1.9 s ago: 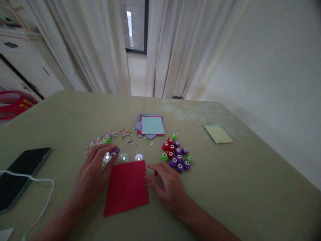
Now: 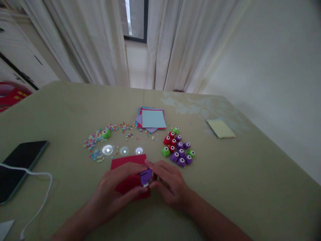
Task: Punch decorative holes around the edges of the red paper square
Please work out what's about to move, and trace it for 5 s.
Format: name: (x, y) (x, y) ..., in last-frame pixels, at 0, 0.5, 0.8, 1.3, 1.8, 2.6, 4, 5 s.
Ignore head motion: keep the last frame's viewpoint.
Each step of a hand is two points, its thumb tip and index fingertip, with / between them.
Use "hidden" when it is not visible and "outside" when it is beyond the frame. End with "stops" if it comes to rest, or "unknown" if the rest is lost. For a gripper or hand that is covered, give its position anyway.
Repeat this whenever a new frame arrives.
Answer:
red paper square: (129, 178) (129, 178) (129, 178) (129, 178) (129, 178) (129, 178) (132, 184) (133, 182)
purple craft punch: (146, 177) (147, 181) (147, 181) (148, 181) (148, 181) (146, 173) (154, 159) (149, 164)
left hand: (143, 186)/(147, 171) (142, 188)/(148, 173) (140, 185)/(148, 174) (140, 184)/(150, 174) (140, 182)/(152, 175) (144, 181)/(148, 167) (139, 173)/(139, 160) (139, 171)/(141, 159)
right hand: (150, 189)/(144, 162) (141, 203)/(144, 165) (143, 199)/(145, 165) (142, 198)/(145, 165) (142, 197)/(144, 165) (148, 182)/(144, 170) (155, 163)/(154, 157) (152, 167)/(148, 160)

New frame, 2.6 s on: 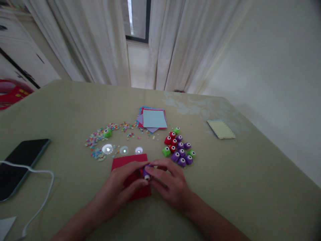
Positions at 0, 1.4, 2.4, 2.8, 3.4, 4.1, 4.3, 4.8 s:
red paper square: (130, 177) (132, 183) (133, 181) stops
purple craft punch: (147, 173) (154, 159) (150, 164) (150, 162) (150, 163) hidden hidden hidden
left hand: (144, 180)/(149, 167) (139, 173)/(140, 160) (140, 171)/(141, 159) (141, 175)/(143, 159) (142, 174)/(143, 158) (159, 137)/(166, 129) (159, 139)/(163, 134) (158, 140)/(161, 137)
right hand: (149, 181)/(145, 170) (155, 163)/(154, 157) (153, 167)/(149, 160) (154, 165)/(149, 159) (154, 166)/(149, 158) (164, 158)/(167, 156) stops

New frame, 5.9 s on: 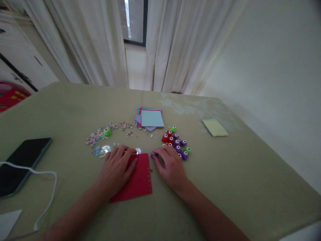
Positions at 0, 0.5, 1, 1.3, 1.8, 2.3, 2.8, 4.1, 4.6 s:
purple craft punch: (153, 155) (154, 156) (152, 159) (151, 158) (151, 158) (148, 160) (148, 160) (150, 160) hidden
left hand: (136, 157)/(137, 154) (141, 168)/(136, 160) (140, 167)/(136, 162) (141, 167)/(136, 161) (140, 167)/(136, 161) (140, 167)/(139, 158) (140, 167)/(139, 157) (137, 165)/(150, 160) (140, 172)/(147, 158)
right hand: (155, 154)/(152, 154) (155, 157)/(153, 156) (154, 162)/(152, 158) (154, 162)/(152, 157) (152, 162)/(152, 158) (151, 164)/(147, 161) (152, 164)/(147, 161) (150, 165)/(150, 167) (160, 154)/(156, 153)

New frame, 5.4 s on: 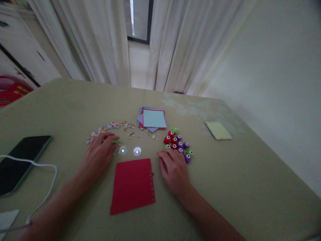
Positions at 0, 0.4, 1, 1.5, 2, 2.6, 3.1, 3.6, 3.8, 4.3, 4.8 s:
red paper square: (133, 185) (133, 185) (129, 192) (132, 199) (154, 218) (139, 211) (133, 185) (120, 162) (119, 164) (116, 164) (128, 206)
green craft punch: (115, 141) (145, 174) (157, 157) (159, 160) (166, 154) (167, 154) (167, 155) (165, 156) stops
left hand: (115, 143)/(119, 139) (141, 173)/(148, 165) (138, 177)/(136, 168) (143, 179)/(138, 165) (157, 191)/(158, 197) (146, 184)/(142, 191) (136, 166)/(139, 166) (124, 152)/(122, 155) (118, 155)/(118, 158) (117, 150)/(118, 155) (138, 181)/(132, 183)
right hand: (162, 157)/(157, 155) (143, 179)/(145, 164) (157, 157)/(154, 152) (160, 159)/(156, 154) (170, 150)/(164, 149) (170, 151)/(165, 149) (170, 152)/(165, 150) (168, 154)/(163, 151) (168, 154)/(163, 152) (167, 155)/(162, 153) (165, 154)/(164, 150)

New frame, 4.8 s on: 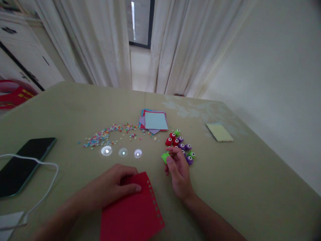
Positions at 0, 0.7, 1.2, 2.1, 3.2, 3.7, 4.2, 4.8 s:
red paper square: (130, 209) (132, 201) (129, 200) (129, 198) (132, 199) (138, 194) (135, 191) (135, 191)
green craft punch: (166, 157) (152, 167) (151, 171) (154, 168) (152, 166) stops
left hand: (140, 182)/(134, 185) (137, 184)/(141, 172) (135, 183)/(138, 172) (136, 183)/(139, 176) (137, 182)/(142, 172) (139, 179)/(146, 166) (137, 187)/(146, 169) (137, 187)/(144, 171)
right hand: (167, 156)/(165, 152) (158, 166)/(150, 162) (149, 175)/(146, 170) (152, 171)/(151, 167) (153, 171)/(152, 165) (152, 171)/(149, 165) (154, 168)/(149, 163) (155, 170)/(149, 168)

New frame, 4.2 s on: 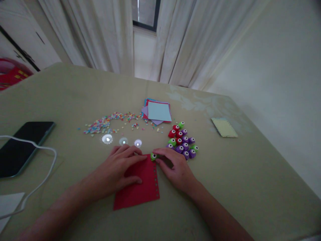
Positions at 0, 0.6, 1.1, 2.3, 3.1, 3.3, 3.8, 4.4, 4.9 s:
red paper square: (136, 180) (136, 180) (137, 180) (137, 180) (137, 180) (137, 180) (135, 180) (146, 206) (145, 205)
green craft punch: (153, 157) (153, 158) (153, 158) (153, 160) (159, 159) (160, 159) (163, 158) (166, 153) hidden
left hand: (138, 176)/(148, 159) (138, 176)/(146, 161) (139, 176)/(146, 161) (153, 152)/(157, 145) (180, 145)/(176, 157) (182, 147)/(178, 158) (147, 166)/(144, 155) (157, 185)/(166, 175) (190, 163)/(184, 132)
right hand: (157, 159)/(152, 154) (157, 161)/(151, 159) (157, 162)/(151, 160) (156, 162)/(153, 163) (156, 168)/(151, 155) (157, 167)/(152, 155) (157, 157)/(157, 155) (173, 143)/(175, 134) (181, 126)/(174, 125)

